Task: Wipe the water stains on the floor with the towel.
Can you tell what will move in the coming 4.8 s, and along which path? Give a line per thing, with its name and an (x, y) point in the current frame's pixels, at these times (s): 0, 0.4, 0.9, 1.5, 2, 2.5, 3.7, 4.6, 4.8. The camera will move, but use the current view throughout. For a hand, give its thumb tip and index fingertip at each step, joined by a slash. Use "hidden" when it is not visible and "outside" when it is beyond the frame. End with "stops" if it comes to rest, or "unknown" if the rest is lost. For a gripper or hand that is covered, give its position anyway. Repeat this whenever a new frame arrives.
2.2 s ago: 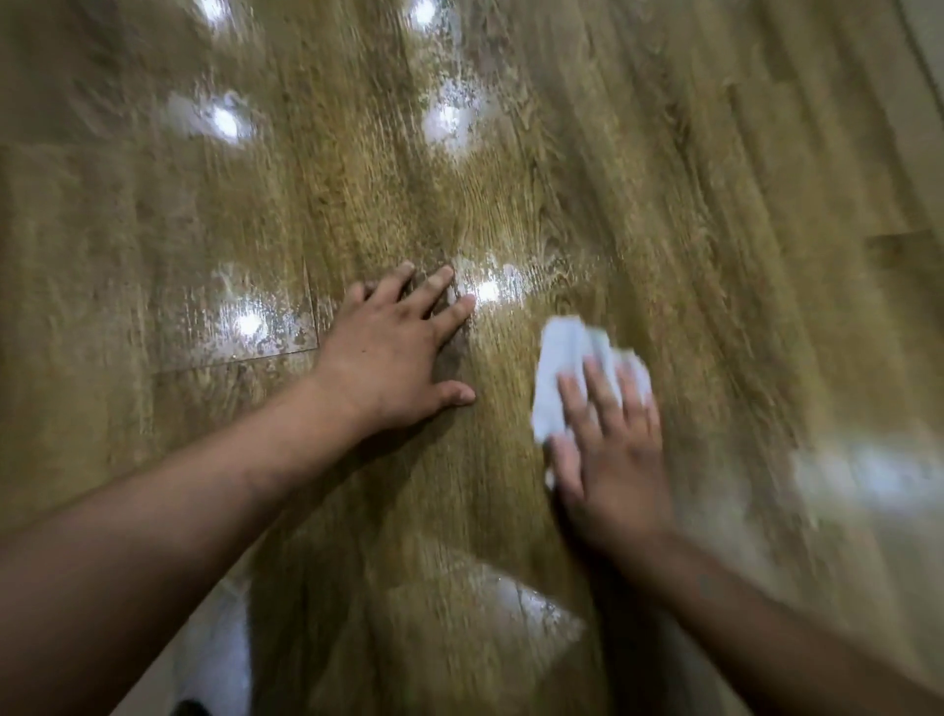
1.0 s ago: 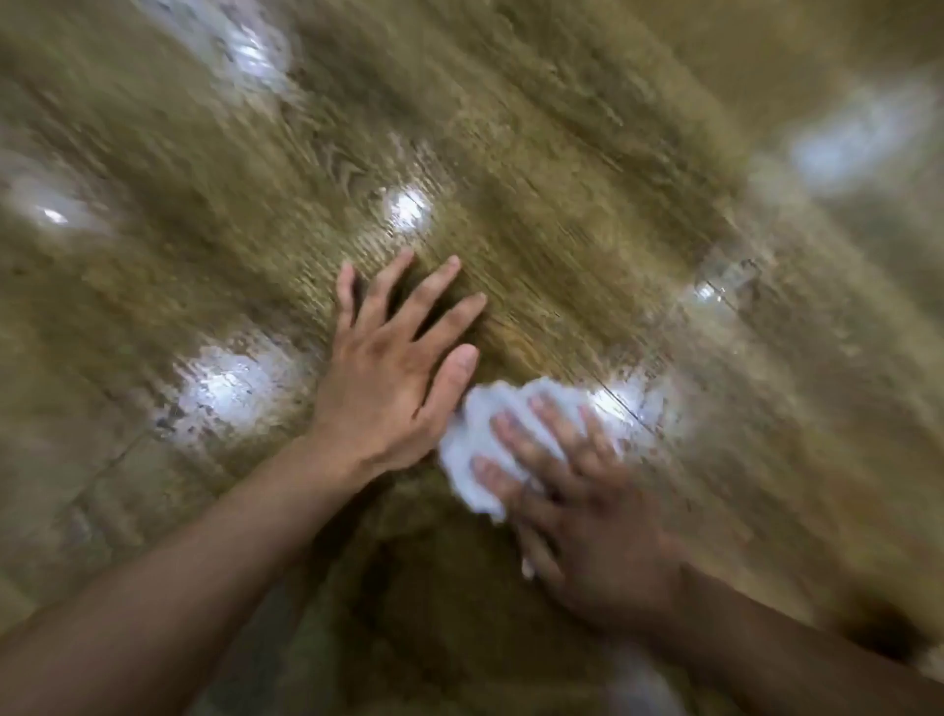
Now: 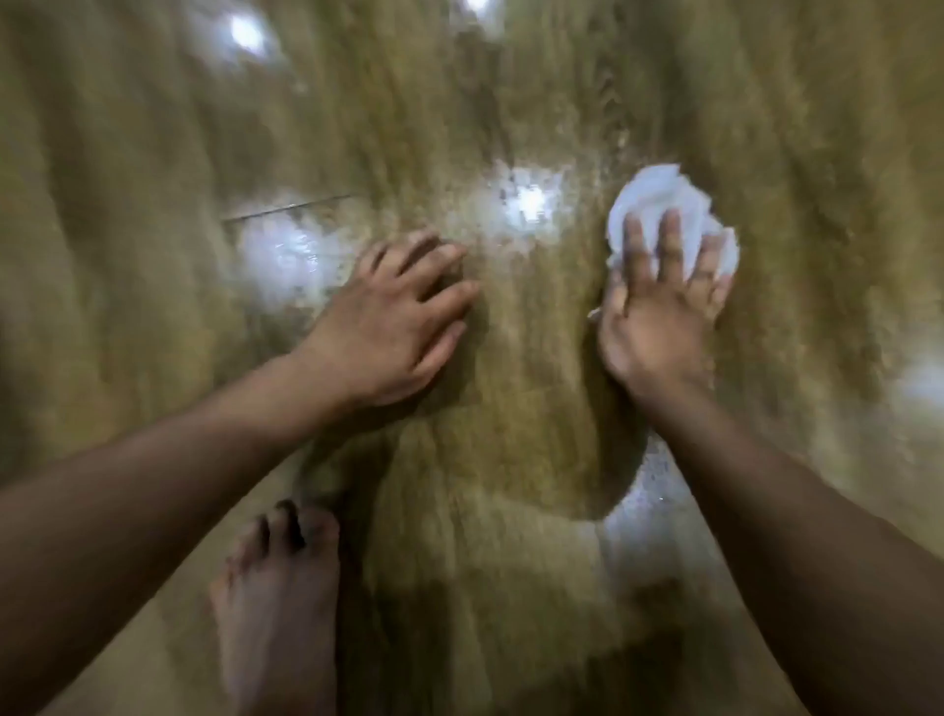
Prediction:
small white towel: (668, 232) (684, 336) (451, 456) (591, 416) (249, 551) (460, 527) outside outside (580, 652)
left hand: (458, 324)/(460, 290) (408, 460)/(407, 388) (328, 601)/(318, 509) (372, 636)/(359, 522) (182, 655)/(179, 569) (300, 637)/(286, 555) outside outside outside
right hand: (618, 270)/(637, 217) (656, 394)/(658, 334) (484, 497)/(466, 427) (551, 482)/(557, 391) (257, 618)/(226, 546) (402, 608)/(411, 519) outside outside (580, 709)/(560, 620)

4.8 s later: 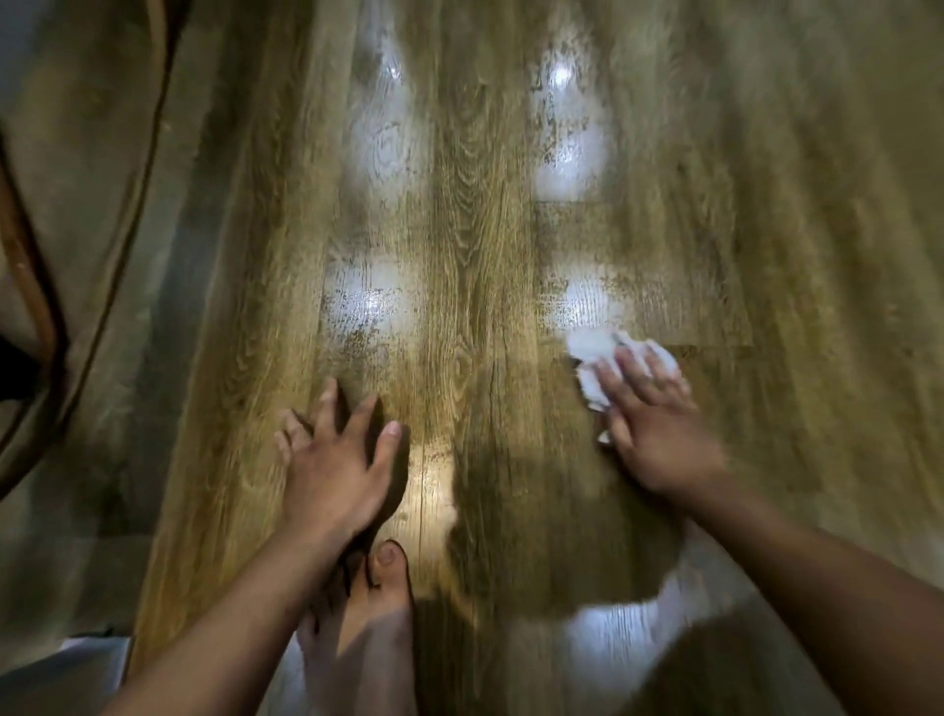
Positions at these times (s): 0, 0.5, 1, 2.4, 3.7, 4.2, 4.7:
small white towel: (619, 372) (703, 379) (551, 407) (304, 279) outside (633, 423) (764, 494)
left hand: (391, 424)/(369, 391) (429, 415)/(403, 381) (449, 422)/(412, 394) (295, 381)/(283, 350) (630, 453)/(631, 406) (484, 502)/(490, 424) (511, 553)/(500, 485)
right hand: (613, 411)/(605, 361) (656, 399)/(675, 359) (525, 448)/(519, 393) (299, 318)/(272, 295) (933, 517)/outside (634, 485)/(616, 426) (674, 541)/(669, 478)

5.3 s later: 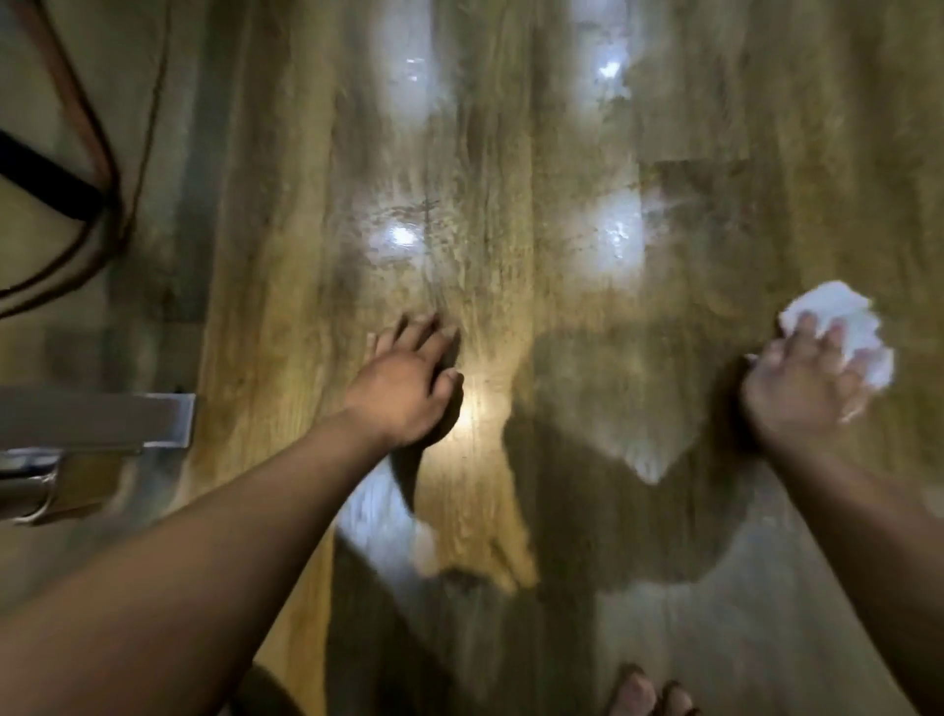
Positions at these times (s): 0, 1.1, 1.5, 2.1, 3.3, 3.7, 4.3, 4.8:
small white towel: (836, 332) (422, 142) (436, 74) outside (673, 104) (679, 94) (891, 299) (765, 250)
left hand: (448, 368)/(446, 329) (354, 280)/(329, 236) (403, 174)/(386, 133) (406, 188)/(389, 144) (404, 193)/(388, 154) (403, 182)/(387, 146) (513, 336)/(494, 290) (547, 410)/(513, 297)
right hand: (737, 342)/(765, 315) (433, 196)/(410, 164) (430, 102)/(416, 77) (375, 9)/outside (651, 150)/(656, 129) (655, 133)/(660, 100) (846, 327)/(856, 301) (774, 281)/(762, 253)

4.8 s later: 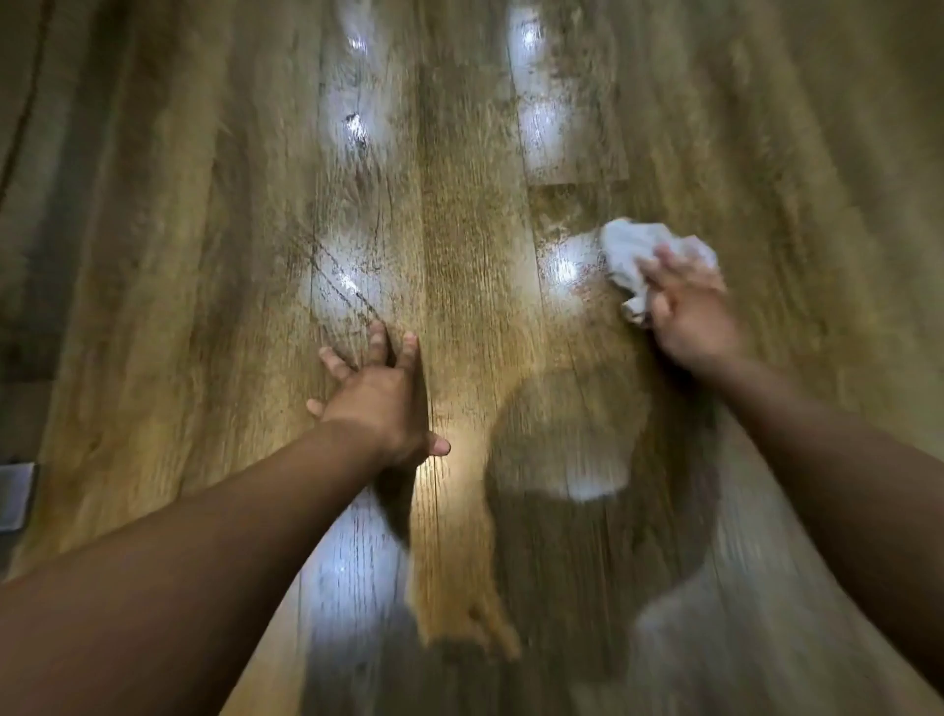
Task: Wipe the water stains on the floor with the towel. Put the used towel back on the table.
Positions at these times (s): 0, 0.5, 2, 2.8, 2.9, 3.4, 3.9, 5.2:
small white towel: (653, 263) (605, 366) (303, 369) (486, 349) (336, 373) hidden hidden hidden
left hand: (450, 444)/(408, 326) (447, 448)/(410, 328) (280, 521)/(157, 429) (286, 366)/(288, 375) (257, 378)/(269, 386) unknown
right hand: (663, 291)/(654, 267) (614, 428)/(592, 378) (339, 415)/(301, 373) (445, 372)/(446, 355) (362, 327)/(347, 332) unknown

